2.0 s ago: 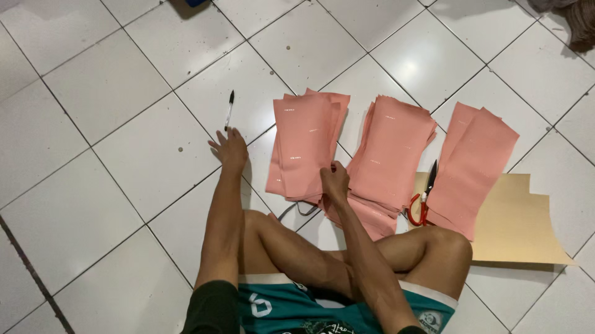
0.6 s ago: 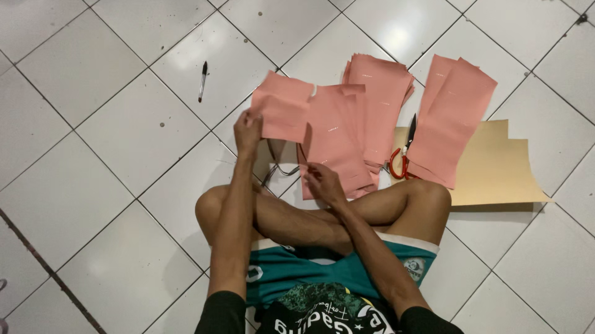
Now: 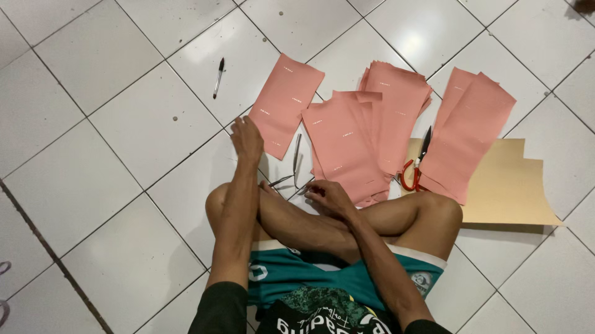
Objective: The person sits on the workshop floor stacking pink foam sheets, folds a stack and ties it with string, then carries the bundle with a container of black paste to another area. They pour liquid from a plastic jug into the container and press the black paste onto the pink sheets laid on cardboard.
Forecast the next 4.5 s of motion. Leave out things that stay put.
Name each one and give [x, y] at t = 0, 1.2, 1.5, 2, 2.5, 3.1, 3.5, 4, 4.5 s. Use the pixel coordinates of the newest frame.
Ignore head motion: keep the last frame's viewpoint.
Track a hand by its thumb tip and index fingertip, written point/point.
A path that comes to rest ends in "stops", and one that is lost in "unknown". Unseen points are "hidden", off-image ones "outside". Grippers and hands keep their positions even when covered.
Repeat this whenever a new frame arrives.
pink foam sheet: [285, 105] [291, 119] stops
pink foam sheet: [340, 148] [338, 147] [329, 147] [325, 142] [270, 101] [286, 107] stops
pink foam sheet: hidden hidden hidden hidden [335, 146] [336, 147] [299, 117] [242, 110] [242, 110]
left hand: [257, 129]/[248, 113] [317, 146]/[309, 145] [317, 146]/[306, 143] [307, 141]/[303, 129] [264, 108]/[249, 98] [318, 149]/[312, 150] [274, 103]/[273, 104] [321, 155]/[305, 146] [310, 144]/[307, 148]
right hand: [307, 193]/[306, 184] [351, 162]/[354, 149] [340, 171]/[335, 148] [323, 137]/[324, 111] [379, 148]/[380, 137] [330, 138]/[329, 115] [366, 148]/[366, 138] [337, 171]/[340, 156] [320, 141]/[315, 115]

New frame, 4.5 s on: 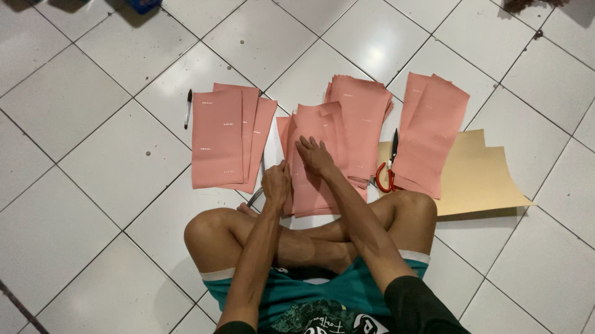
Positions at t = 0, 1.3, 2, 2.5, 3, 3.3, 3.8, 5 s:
pink foam sheet: [312, 160] [256, 126] [211, 124] [211, 124] [211, 124] hidden hidden hidden
pink foam sheet: hidden [310, 163] [316, 160] [238, 145] [238, 148] hidden hidden hidden
pink foam sheet: hidden hidden hidden [317, 150] [314, 155] [246, 138] [242, 142] hidden
pink foam sheet: hidden hidden hidden hidden hidden hidden [334, 151] [251, 127]
left hand: [289, 160]/[287, 165] [231, 129]/[227, 131] [295, 162]/[292, 164] [273, 159]/[265, 154] [301, 174]/[291, 172] [218, 139]/[211, 129] [299, 185]/[289, 175] [269, 152]/[263, 145]
right hand: [298, 156]/[289, 132] [343, 145]/[342, 135] [311, 140]/[309, 129] [313, 175]/[314, 170] [320, 139]/[320, 129] [348, 161]/[355, 142] [313, 193]/[322, 171] [331, 172]/[339, 152]

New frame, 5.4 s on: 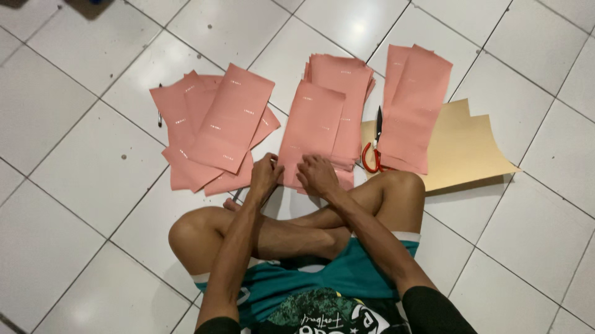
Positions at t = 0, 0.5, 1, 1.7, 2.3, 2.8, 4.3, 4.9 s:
pink foam sheet: [311, 133] [299, 133] [224, 117] [224, 117] [224, 117] hidden hidden hidden
pink foam sheet: hidden hidden [319, 130] [314, 139] [277, 120] [240, 115] hidden hidden
small stack of pink foam sheets: hidden hidden hidden hidden hidden [224, 128] [254, 139] [249, 135]
left hand: [284, 164]/[278, 158] [266, 149]/[269, 145] [283, 161]/[269, 162] [278, 159]/[275, 148] [236, 133]/[236, 125] [197, 135]/[164, 137] [253, 144]/[245, 135] [245, 127]/[228, 125]
right hand: [298, 172]/[299, 164] [318, 122]/[319, 106] [304, 172]/[309, 155] [301, 146]/[305, 126] [342, 135]/[349, 127] [258, 131]/[276, 141] [274, 112]/[271, 113] [270, 121]/[285, 114]

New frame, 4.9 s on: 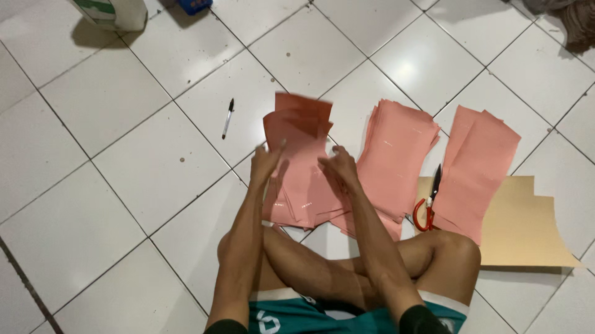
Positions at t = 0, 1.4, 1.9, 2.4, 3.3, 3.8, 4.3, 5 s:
small stack of pink foam sheets: [299, 162] [304, 147] [286, 135] [280, 136] stops
thick stack of pink foam sheets: [392, 165] [392, 165] [392, 165] [382, 170] [364, 170] [339, 141] [345, 170] [360, 177]
thin stack of pink foam sheets: [474, 172] [474, 172] [474, 172] [474, 172] [465, 173] [425, 158] [378, 177] hidden
left hand: [292, 151]/[275, 144] [297, 140]/[292, 125] [272, 134]/[251, 116] [355, 173]/[339, 157] [333, 175]/[325, 173] [298, 139]/[308, 131] [316, 175]/[315, 172] [325, 185]/[318, 169]
right hand: [318, 150]/[332, 145] [318, 139]/[323, 132] [308, 150]/[321, 141] [386, 173]/[405, 167] [436, 192]/[449, 201] [400, 164]/[403, 158] [357, 189]/[352, 185] [360, 181]/[387, 168]

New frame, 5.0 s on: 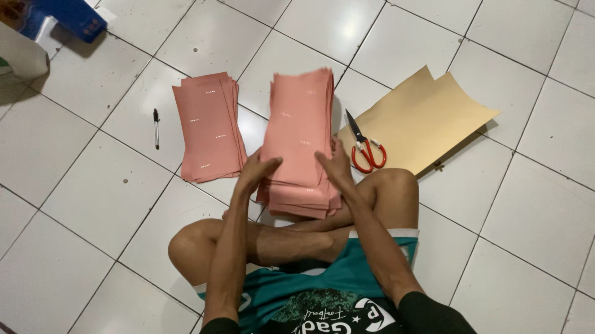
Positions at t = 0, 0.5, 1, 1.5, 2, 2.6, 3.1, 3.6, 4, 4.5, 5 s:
thick stack of pink foam sheets: [300, 141] [294, 144] [294, 130] [293, 131] [296, 122] [287, 154] [213, 143] [230, 149] [304, 161] [309, 162] [308, 173]
gray string strip: [263, 194] [263, 194] [263, 194] [263, 194] [263, 194] [263, 194] [263, 194] [301, 109] [240, 185] [247, 165] [292, 182]
left hand: [281, 161]/[273, 149] [281, 160]/[278, 168] [271, 152]/[261, 148] [253, 144]/[260, 159] [284, 132]/[284, 139] [288, 151]/[287, 146] [211, 151]/[209, 141] [220, 165]/[221, 151] [297, 170]/[297, 151] [271, 157]/[261, 151] [294, 181]/[296, 177]
right hand: [311, 146]/[332, 126] [302, 178]/[316, 144] [295, 160]/[299, 153] [298, 172]/[293, 149] [291, 158]/[288, 125] [298, 151]/[291, 146] [268, 163]/[270, 157] [323, 116]/[320, 113] [320, 159]/[317, 149] [313, 165]/[308, 154] [301, 175]/[302, 165]

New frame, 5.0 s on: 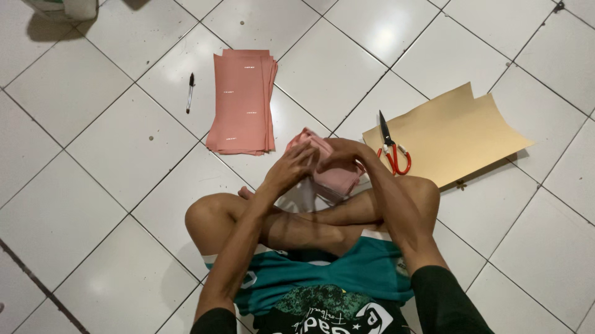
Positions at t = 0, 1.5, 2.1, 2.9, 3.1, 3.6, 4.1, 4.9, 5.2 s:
thick stack of pink foam sheets: [325, 167] [329, 176] [328, 174] [317, 169] [315, 167] [314, 152] stops
gray string strip: [312, 172] [326, 161] [326, 163] [328, 154] [331, 146] [320, 133] [315, 137] [326, 137] [325, 144]
left hand: [309, 172]/[312, 169] [327, 173]/[328, 166] [318, 164]/[316, 162] [320, 157]/[316, 161] [326, 146]/[321, 149] [314, 145]/[314, 138] [315, 145]/[314, 142] [318, 150]/[313, 147] [315, 153]/[311, 143]
right hand: [317, 168]/[320, 159] [333, 168]/[333, 165] [332, 166]/[331, 165] [321, 159]/[320, 161] [323, 157]/[322, 157] [313, 137]/[314, 137] [315, 140]/[316, 138] [315, 141]/[316, 141] [324, 148]/[328, 148]

